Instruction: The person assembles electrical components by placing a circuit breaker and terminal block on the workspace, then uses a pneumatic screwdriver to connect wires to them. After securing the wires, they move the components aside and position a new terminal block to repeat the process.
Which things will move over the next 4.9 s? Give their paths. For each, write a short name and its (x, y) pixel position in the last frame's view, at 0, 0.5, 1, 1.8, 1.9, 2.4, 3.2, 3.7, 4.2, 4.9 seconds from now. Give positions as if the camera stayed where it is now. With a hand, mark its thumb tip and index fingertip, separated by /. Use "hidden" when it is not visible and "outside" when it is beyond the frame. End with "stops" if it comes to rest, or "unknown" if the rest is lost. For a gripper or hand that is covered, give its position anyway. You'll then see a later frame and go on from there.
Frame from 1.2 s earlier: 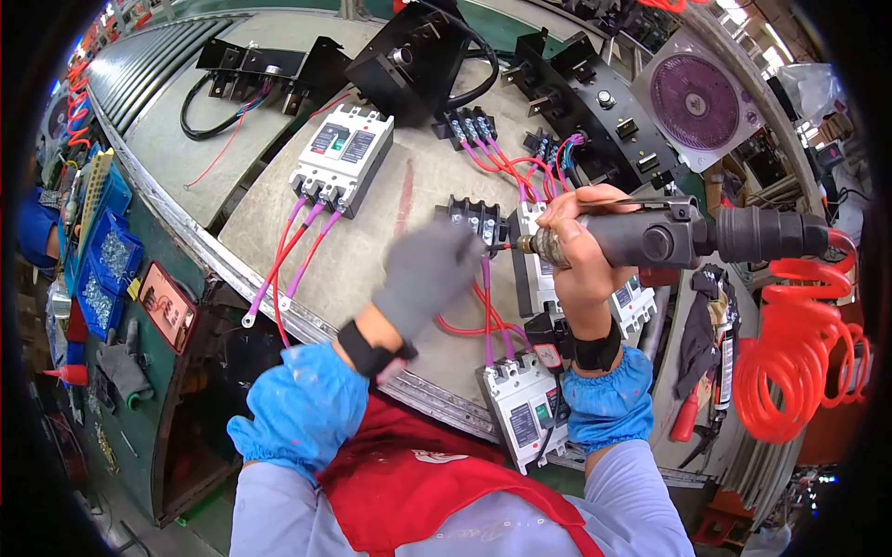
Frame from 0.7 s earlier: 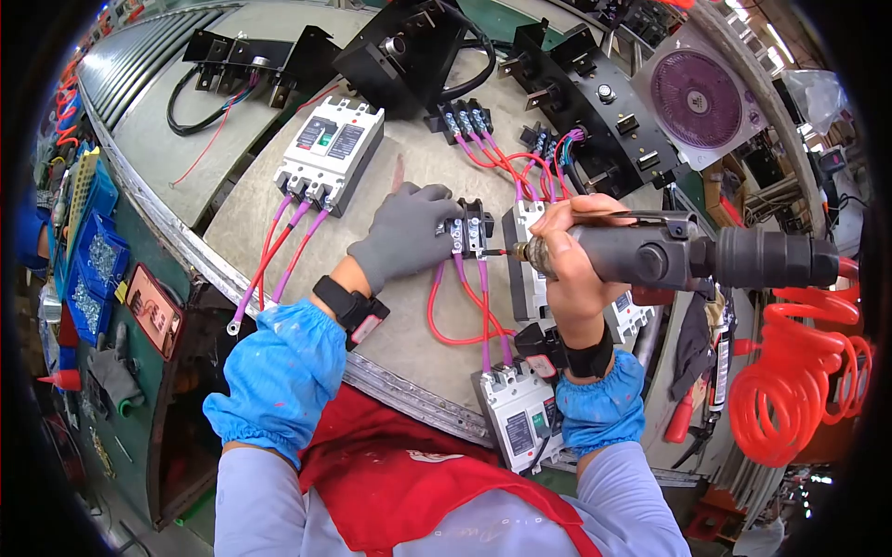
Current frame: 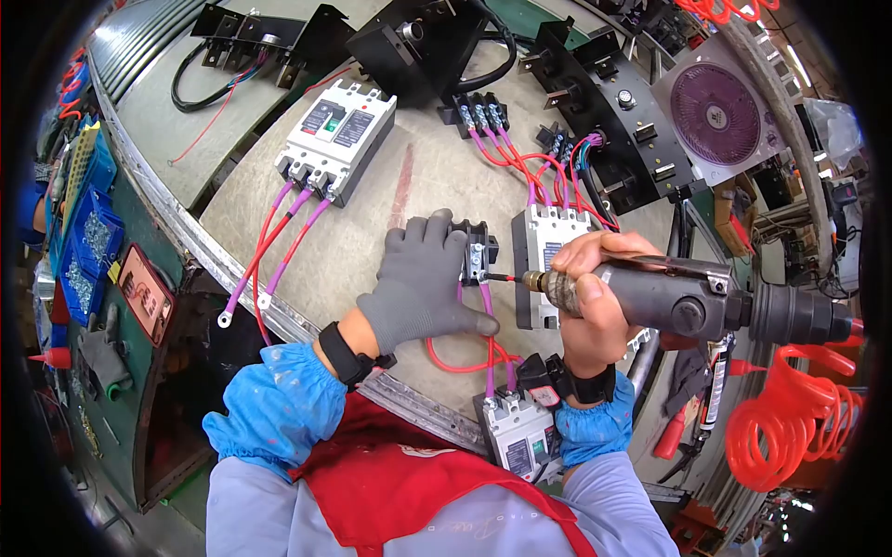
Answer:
gray pneumatic screwdriver with red coiled hose: (683, 301) (674, 312) (666, 327) (632, 231) (631, 254) (613, 227) (620, 222) (618, 216) (614, 224) (611, 225)
black terminal block: (470, 252) (472, 257) (473, 259) (476, 263) (478, 263) stops
left hand: (484, 325)/(458, 236) (490, 317)/(458, 236) (487, 314)/(459, 236) (477, 311)/(466, 237) (477, 309)/(468, 237) (477, 319)/(474, 240) (473, 310)/(477, 243) stops
right hand: (576, 278)/(617, 231) (559, 288)/(606, 240) (535, 295)/(585, 246) (507, 253)/(529, 208) (501, 265)/(520, 224) (506, 256)/(520, 236) (510, 258)/(518, 263) (515, 240)/(530, 234) (510, 247)/(525, 239) (513, 248)/(533, 220)

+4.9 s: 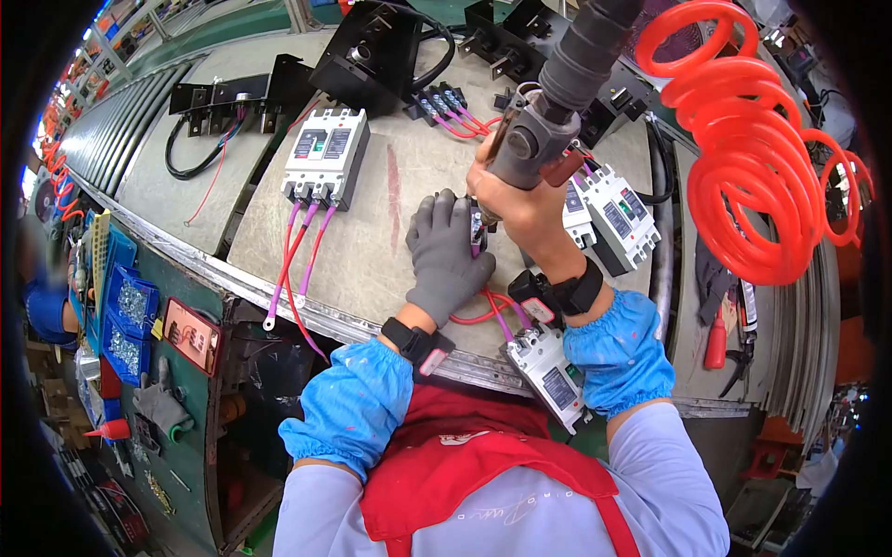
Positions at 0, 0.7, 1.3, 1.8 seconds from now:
gray pneumatic screwdriver with red coiled hose: (541, 132) (694, 333) (649, 354) (649, 352)
black terminal block: (475, 221) (457, 227) (472, 220) (472, 222)
left hand: (479, 256)/(462, 204) (485, 270)/(431, 270) (486, 260)/(443, 263) (476, 252)/(445, 258)
right hand: (472, 176)/(479, 151) (658, 354)/(647, 327) (621, 373)/(612, 358) (623, 370)/(610, 354)

